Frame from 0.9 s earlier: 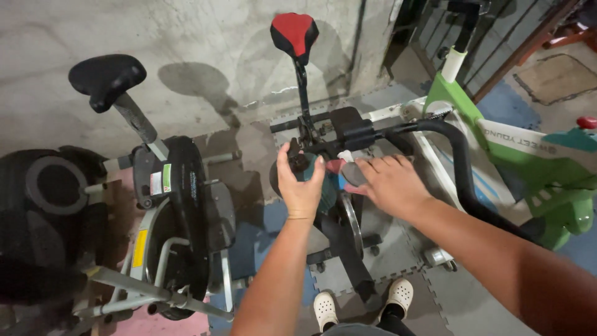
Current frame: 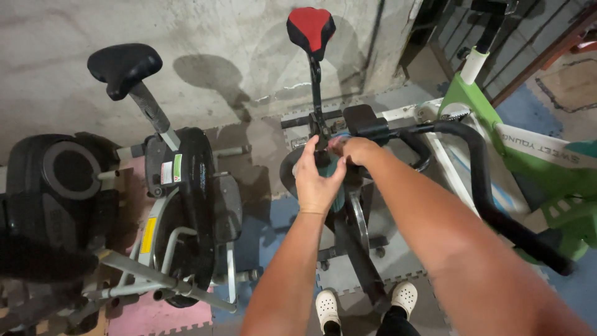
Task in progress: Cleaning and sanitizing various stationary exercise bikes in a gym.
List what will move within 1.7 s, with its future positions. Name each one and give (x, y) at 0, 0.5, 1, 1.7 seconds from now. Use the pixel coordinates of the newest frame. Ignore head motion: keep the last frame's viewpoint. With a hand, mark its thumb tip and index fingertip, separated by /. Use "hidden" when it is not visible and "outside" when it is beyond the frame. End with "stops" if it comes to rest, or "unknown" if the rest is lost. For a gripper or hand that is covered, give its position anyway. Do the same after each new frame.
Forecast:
pink and blue cleaning cloth: (340, 142) (335, 167) (332, 160) (322, 206)
left hand: (345, 162)/(316, 136) (321, 164)/(291, 146) (313, 166)/(280, 152) (320, 208)/(296, 182)
right hand: (332, 156)/(335, 151) (345, 184)/(344, 162) (327, 164)/(330, 161) (330, 216)/(325, 197)

